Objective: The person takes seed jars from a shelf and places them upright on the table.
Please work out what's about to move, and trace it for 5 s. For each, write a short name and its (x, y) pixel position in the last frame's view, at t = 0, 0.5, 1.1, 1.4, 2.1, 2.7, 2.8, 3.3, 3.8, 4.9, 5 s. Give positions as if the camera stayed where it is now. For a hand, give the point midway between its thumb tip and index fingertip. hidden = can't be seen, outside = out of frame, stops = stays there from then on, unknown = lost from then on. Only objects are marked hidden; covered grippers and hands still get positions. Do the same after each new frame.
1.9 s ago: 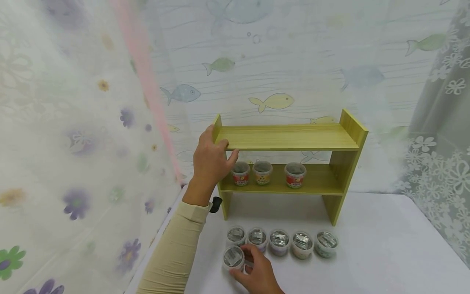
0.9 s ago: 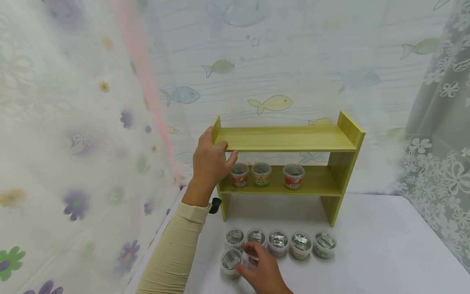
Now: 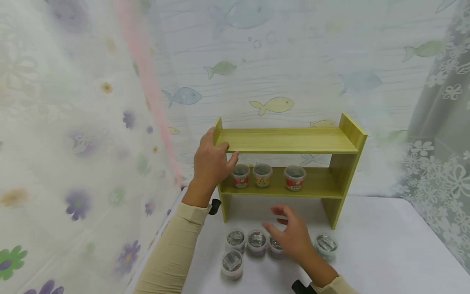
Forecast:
seed jar with red label: (295, 178) (295, 178) (295, 178) (295, 178) (294, 179) (294, 182) (294, 182) (291, 186) (285, 195) (265, 234) (264, 239)
right hand: (265, 215) (292, 184) (296, 168) (293, 169) (292, 172) (292, 175) (291, 175) (289, 180) (281, 191) (262, 229) (261, 234)

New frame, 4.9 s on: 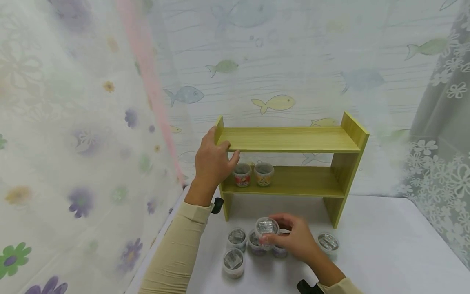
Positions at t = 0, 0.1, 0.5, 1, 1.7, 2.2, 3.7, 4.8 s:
seed jar with red label: (267, 232) (265, 237) (261, 249) (259, 258) (259, 263) stops
right hand: (263, 227) (262, 232) (258, 247) (255, 256) (255, 260) (254, 261) (258, 233) (261, 176)

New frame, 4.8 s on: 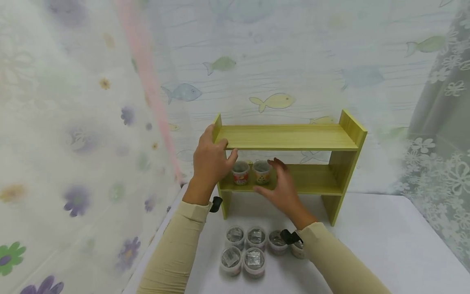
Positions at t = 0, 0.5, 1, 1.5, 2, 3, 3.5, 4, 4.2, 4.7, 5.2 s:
seed jar with yellow label: (262, 172) (262, 172) (263, 173) (266, 178) (269, 181) (274, 199) (276, 221) (278, 238) (279, 244) (281, 256) (279, 259)
right hand: (259, 174) (257, 163) (259, 165) (262, 170) (265, 174) (270, 194) (271, 216) (272, 233) (274, 238) (276, 251) (275, 254)

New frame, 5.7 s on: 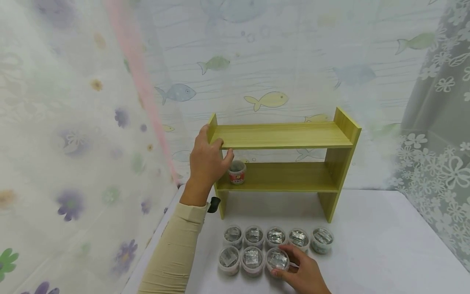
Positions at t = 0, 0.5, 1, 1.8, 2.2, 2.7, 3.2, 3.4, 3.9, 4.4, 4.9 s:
seed jar with red label: (237, 172) (237, 172) (237, 172) (237, 172) (237, 172) (237, 172) (237, 171) (237, 171) (238, 172) (239, 175) (245, 179)
right hand: (272, 258) (272, 259) (276, 254) (257, 208) (247, 185) (241, 172) (236, 165) (233, 166) (235, 168) (237, 172) (241, 176)

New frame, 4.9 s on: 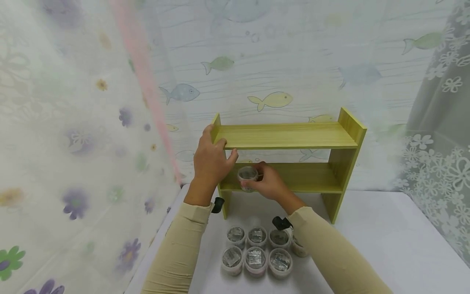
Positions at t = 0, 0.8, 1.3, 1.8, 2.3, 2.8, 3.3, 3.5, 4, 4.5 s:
seed jar with red label: (248, 179) (263, 190) (271, 200) (284, 214) (295, 226) (306, 242) (316, 258) (320, 265) (319, 276) (317, 276)
right hand: (244, 176) (259, 188) (267, 200) (279, 212) (289, 224) (300, 240) (309, 257) (313, 261) (313, 272) (311, 273)

